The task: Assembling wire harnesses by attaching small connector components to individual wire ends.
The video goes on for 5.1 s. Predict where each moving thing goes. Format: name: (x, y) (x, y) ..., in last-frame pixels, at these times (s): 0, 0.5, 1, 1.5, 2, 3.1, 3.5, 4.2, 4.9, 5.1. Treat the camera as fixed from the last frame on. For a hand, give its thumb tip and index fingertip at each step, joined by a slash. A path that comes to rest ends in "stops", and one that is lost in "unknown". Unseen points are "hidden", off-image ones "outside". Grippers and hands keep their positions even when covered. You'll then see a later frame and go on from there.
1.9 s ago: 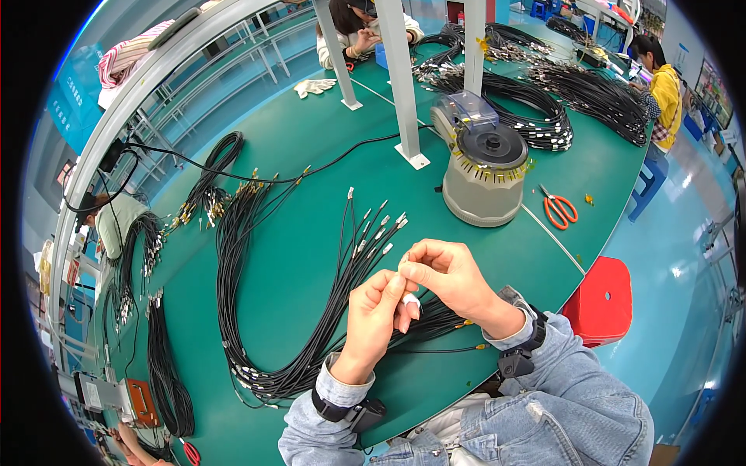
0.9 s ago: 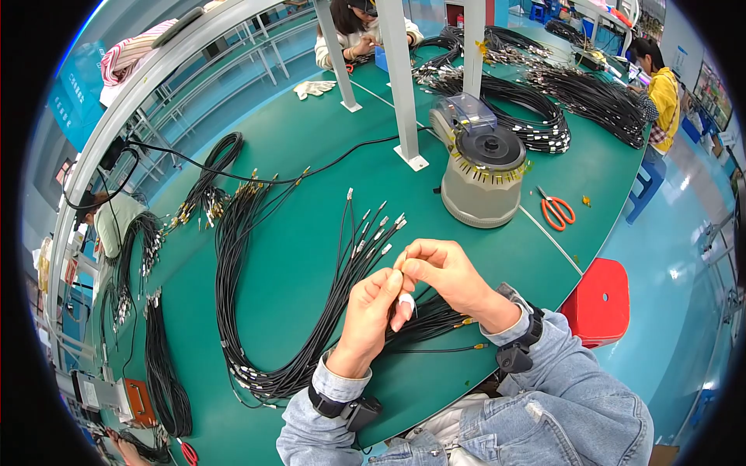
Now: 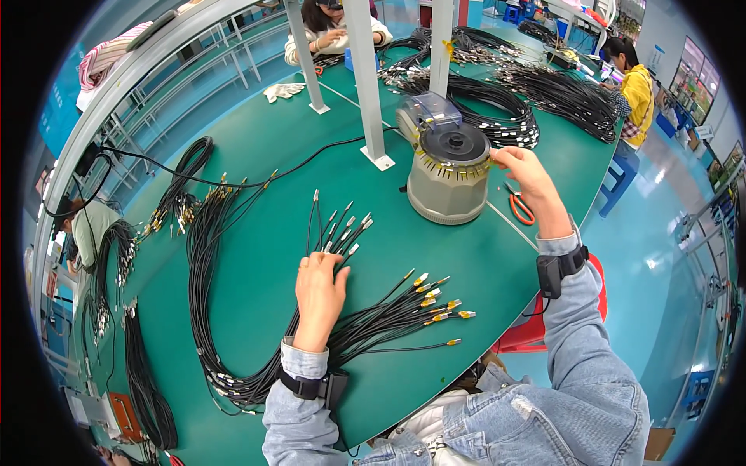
black cable with metal connector: hidden (326, 255) (360, 251) (362, 266) (362, 267) (361, 269) (359, 268) (358, 266) (361, 271) (362, 273)
small yellow tape strip: (490, 161) (483, 150) (371, 258) (362, 264) (363, 263) (362, 268) (361, 264) (360, 264) (361, 269) (364, 269)
left hand: (349, 272)/(343, 262) (334, 271)/(327, 270) (352, 260)/(355, 257) (357, 272)/(361, 260) (357, 274)/(362, 261) (348, 268)/(356, 276) (356, 271)/(352, 274) (354, 271)/(356, 274) (351, 273)/(359, 280) (351, 274)/(361, 283)
right hand: (496, 152)/(493, 155) (492, 149)/(487, 151) (379, 258)/(378, 261) (368, 273)/(368, 272) (368, 271)/(370, 272) (371, 274)/(371, 274) (369, 267)/(362, 263) (370, 268)/(366, 274) (369, 275)/(368, 277) (369, 276)/(369, 276)

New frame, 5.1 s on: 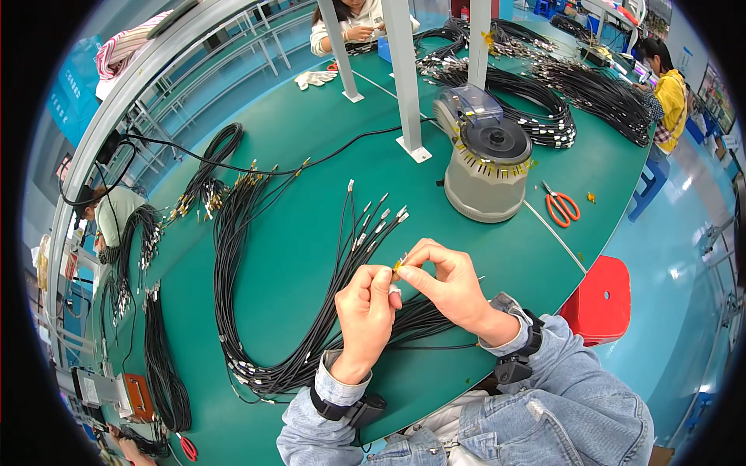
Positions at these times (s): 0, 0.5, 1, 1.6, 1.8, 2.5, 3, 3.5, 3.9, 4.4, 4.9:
black cable with metal connector: (395, 269) (397, 273) (415, 272) (434, 279) (434, 279) hidden hidden hidden hidden hidden hidden
black cable with metal connector: hidden hidden hidden hidden (354, 248) (384, 256) (387, 266) stops
small yellow tape strip: (397, 266) (400, 268) (419, 268) (438, 276) (438, 276) hidden hidden hidden hidden hidden hidden
small yellow tape strip: hidden hidden hidden (527, 162) (528, 156) (393, 265) stops
left hand: (386, 271)/(395, 280) (387, 271)/(401, 288) (408, 275)/(406, 278) (365, 271)/(359, 262) (361, 270)/(357, 261) (377, 260)/(382, 259) (380, 268)/(390, 267) (386, 272)/(392, 268) (388, 274)/(394, 274) (382, 269)/(389, 276) (381, 269)/(392, 272)
right hand: (404, 274)/(404, 274) (404, 271)/(403, 274) (451, 222)/(439, 230) (533, 154)/(530, 163) (533, 153)/(532, 159) (402, 269)/(403, 271) (397, 272)/(402, 274) stops

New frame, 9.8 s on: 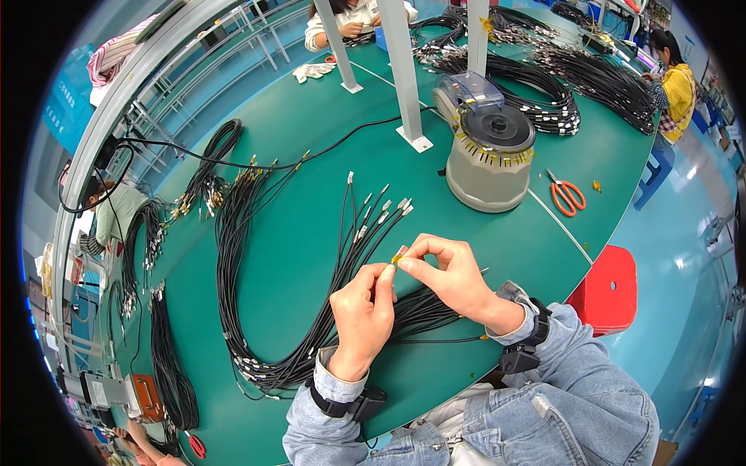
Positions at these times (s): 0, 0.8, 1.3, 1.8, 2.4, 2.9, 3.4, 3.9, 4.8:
black cable with metal connector: (394, 262) (383, 260) (393, 264) (398, 277) (401, 266) (422, 274) (422, 274) (422, 274) hidden
black cable with metal connector: hidden hidden hidden hidden hidden hidden (351, 246) (358, 249) (391, 265)
small yellow tape strip: (396, 259) (385, 255) (395, 260) (401, 273) hidden hidden hidden hidden hidden
small yellow tape strip: hidden hidden hidden hidden hidden hidden (537, 133) (441, 211) (393, 262)
left hand: (390, 269)/(390, 271) (377, 264)/(391, 274) (384, 266)/(399, 281) (389, 278)/(401, 302) (404, 271)/(405, 277) (391, 269)/(385, 257) (354, 260)/(348, 254) (361, 250)/(360, 246) (386, 272)/(391, 259)
right hand: (404, 263)/(404, 267) (403, 261)/(400, 259) (401, 266)/(392, 257) (406, 269)/(396, 270) (402, 256)/(399, 264) (547, 143)/(542, 147) (542, 136)/(538, 140) (446, 215)/(444, 218) (400, 266)/(401, 270)

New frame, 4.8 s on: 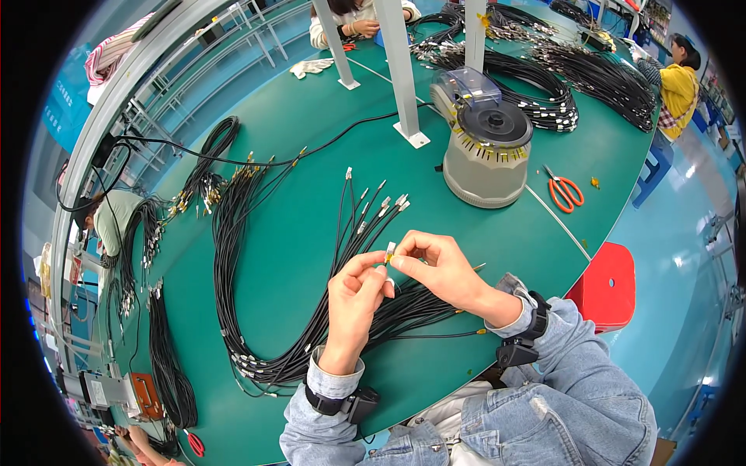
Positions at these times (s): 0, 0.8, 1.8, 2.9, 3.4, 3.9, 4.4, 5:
black cable with metal connector: (387, 261) (390, 261) (392, 263) (382, 266) (383, 264) (384, 264) (386, 265) (391, 278)
small yellow tape strip: (389, 257) (391, 259) (393, 262) (384, 265) (385, 261) (385, 262) (388, 262) (392, 275)
left hand: (382, 268)/(388, 255) (384, 264)/(391, 258) (389, 267)/(394, 267) (373, 262)/(384, 273) (384, 271)/(381, 270) (381, 268)/(384, 273) (378, 268)/(387, 276) (384, 274)/(397, 294)
right hand: (396, 262)/(398, 266) (397, 264)/(401, 267) (397, 266)/(404, 269) (396, 269)/(398, 271) (397, 263)/(395, 267) (397, 264)/(392, 266) (395, 264)/(392, 267) (396, 277)/(397, 276)

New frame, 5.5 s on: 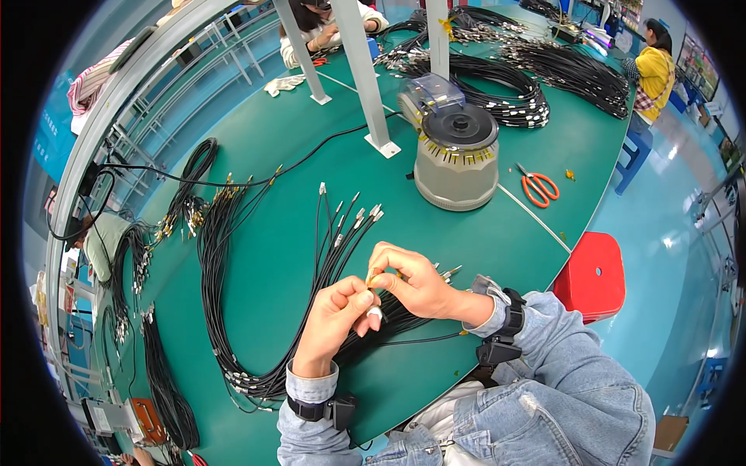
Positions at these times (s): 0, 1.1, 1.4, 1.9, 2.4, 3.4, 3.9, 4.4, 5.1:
black cable with metal connector: (368, 285) (411, 273) (411, 273) (411, 273) hidden hidden hidden hidden hidden
black cable with metal connector: hidden hidden (315, 262) (312, 242) (366, 222) (380, 261) (383, 272) (392, 262) (389, 266)
small yellow tape strip: (369, 282) (415, 268) (415, 268) (415, 268) hidden hidden hidden hidden hidden
small yellow tape strip: hidden (487, 141) (431, 188) (397, 223) (391, 231) (388, 256) (394, 228) (399, 224) (403, 211)
left hand: (365, 289)/(375, 301) (331, 268)/(325, 263) (322, 263)/(316, 255) (320, 245)/(316, 240) (363, 229)/(363, 219) (383, 271)/(379, 253) (394, 271)/(388, 261) (392, 266)/(385, 260) (385, 292)/(374, 282)
right hand: (371, 284)/(374, 282) (491, 142)/(484, 147) (439, 193)/(436, 204) (401, 225)/(402, 237) (399, 236)/(397, 246) (396, 264)/(394, 264) (394, 256)/(388, 233) (399, 254)/(396, 227) (400, 245)/(397, 218)

